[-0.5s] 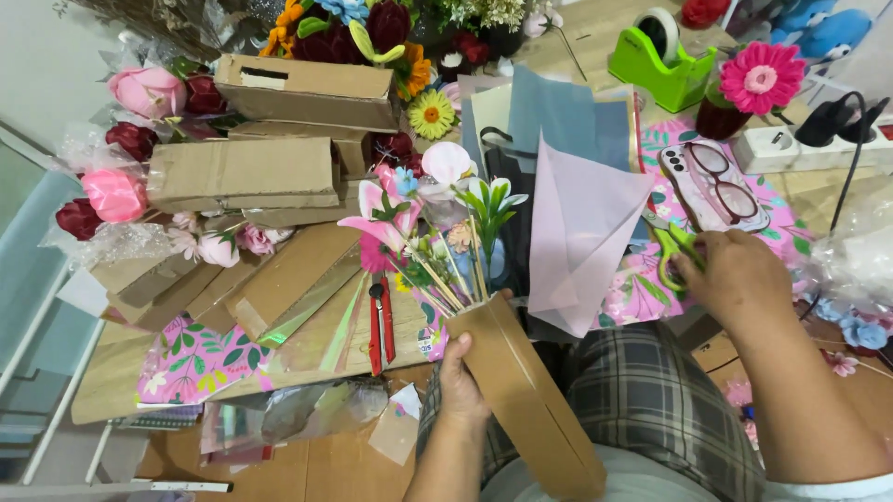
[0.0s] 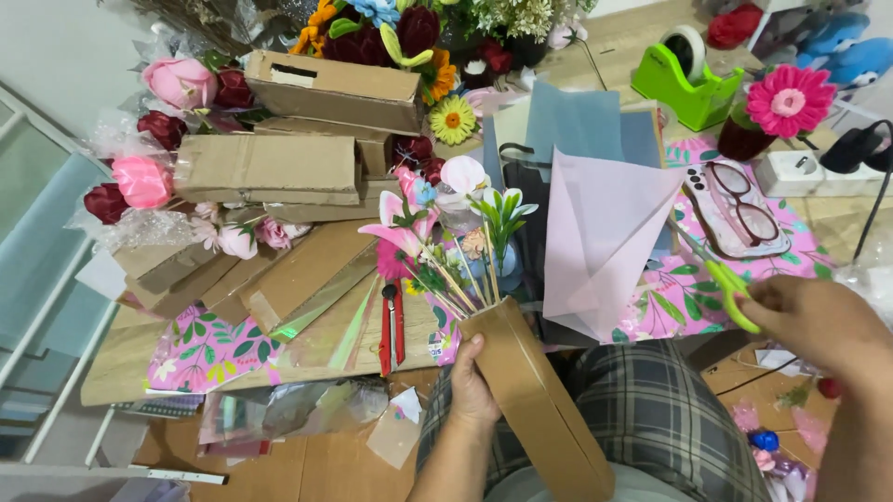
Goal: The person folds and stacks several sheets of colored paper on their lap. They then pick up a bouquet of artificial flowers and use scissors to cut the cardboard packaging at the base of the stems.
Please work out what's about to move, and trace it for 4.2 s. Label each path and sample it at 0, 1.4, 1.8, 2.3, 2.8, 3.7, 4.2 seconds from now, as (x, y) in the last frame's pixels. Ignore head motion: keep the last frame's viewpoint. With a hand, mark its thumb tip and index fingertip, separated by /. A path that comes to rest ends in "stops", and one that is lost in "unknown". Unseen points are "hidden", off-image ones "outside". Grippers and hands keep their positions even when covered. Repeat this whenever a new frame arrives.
green-handled scissors: (717, 276) (605, 395) (602, 396) (601, 393) (596, 385) (720, 319) (687, 249)
artificial flower bouquet in cardboard box: (502, 335) (522, 342) (522, 340) (522, 337) (526, 340) (510, 330) (517, 338)
folded pale pink paper: (603, 240) (605, 224) (592, 217) (580, 216) stops
left hand: (478, 336)/(503, 317) (504, 341)/(512, 322) (502, 341)/(519, 317) (503, 342)/(532, 306) (508, 346)/(539, 314) (489, 339)/(505, 313) (499, 350)/(510, 321)
right hand: (736, 299)/(749, 308) (638, 435)/(605, 441) (628, 434)/(606, 443) (626, 427)/(610, 445) (626, 420)/(605, 435) (729, 373)/(705, 364) (693, 273)/(724, 267)

